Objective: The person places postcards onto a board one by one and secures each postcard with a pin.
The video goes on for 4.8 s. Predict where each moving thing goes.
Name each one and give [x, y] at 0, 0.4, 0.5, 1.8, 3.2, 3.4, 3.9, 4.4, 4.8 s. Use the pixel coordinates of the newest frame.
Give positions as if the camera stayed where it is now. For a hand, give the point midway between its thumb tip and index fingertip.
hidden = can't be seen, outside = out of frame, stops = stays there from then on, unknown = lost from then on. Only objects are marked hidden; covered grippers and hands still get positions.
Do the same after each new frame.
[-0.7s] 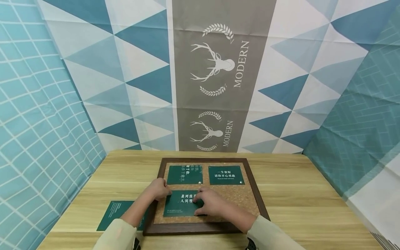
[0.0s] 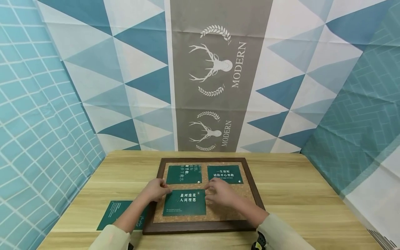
left hand: [164, 193] [162, 192] [161, 192] [148, 194] [120, 202] [118, 204] [115, 208] [114, 210] [114, 211]
right hand: [201, 196] [220, 184] [227, 181] [247, 184] stops

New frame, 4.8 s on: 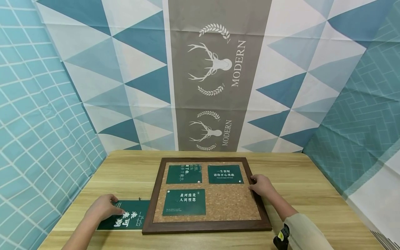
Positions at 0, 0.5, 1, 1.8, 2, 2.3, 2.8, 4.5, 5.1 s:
green postcard with large white calligraphy: [124, 215] [124, 214] [124, 215] [124, 214] [122, 215] [121, 213] [120, 205] [141, 198] [152, 197]
left hand: [114, 210] [114, 209] [112, 209] [108, 207] [106, 205] [105, 202] [103, 194] [121, 189] [130, 188]

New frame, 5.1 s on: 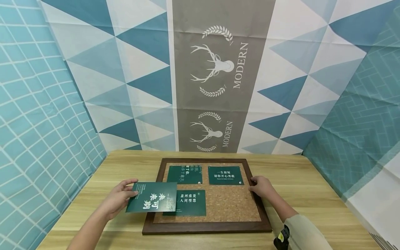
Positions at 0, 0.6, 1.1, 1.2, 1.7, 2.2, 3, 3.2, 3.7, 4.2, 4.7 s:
green postcard with large white calligraphy: [152, 197] [164, 194] [171, 194] [173, 195] [179, 195] [188, 196] [201, 198] [204, 197] [208, 198] [211, 198] [214, 198]
left hand: [131, 188] [143, 186] [150, 185] [151, 186] [158, 187] [168, 187] [182, 189] [184, 189] [188, 189] [190, 189] [194, 189]

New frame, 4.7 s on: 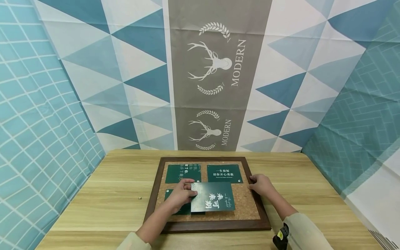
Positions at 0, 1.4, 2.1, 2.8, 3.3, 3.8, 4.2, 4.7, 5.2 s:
green postcard with large white calligraphy: [212, 197] [221, 200] [223, 201] [226, 200] [227, 199] stops
left hand: [192, 188] [201, 191] [204, 192] [206, 192] [207, 191] stops

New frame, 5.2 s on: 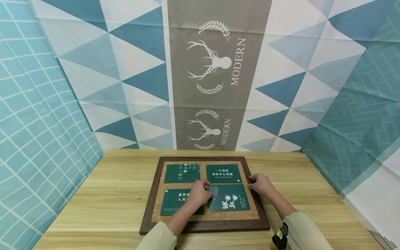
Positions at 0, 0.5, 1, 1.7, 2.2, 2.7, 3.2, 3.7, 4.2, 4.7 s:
left hand: [209, 191] [209, 191] [210, 191] [210, 190] [205, 189] [199, 188] [192, 188] [178, 186] [154, 187] [135, 190]

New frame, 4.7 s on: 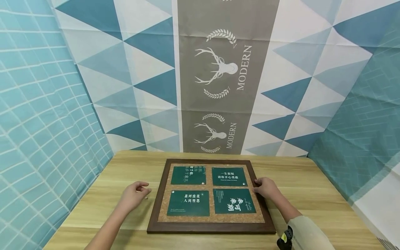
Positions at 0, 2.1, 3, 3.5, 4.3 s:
left hand: [144, 190] [140, 200] [140, 201] [140, 201] [138, 198]

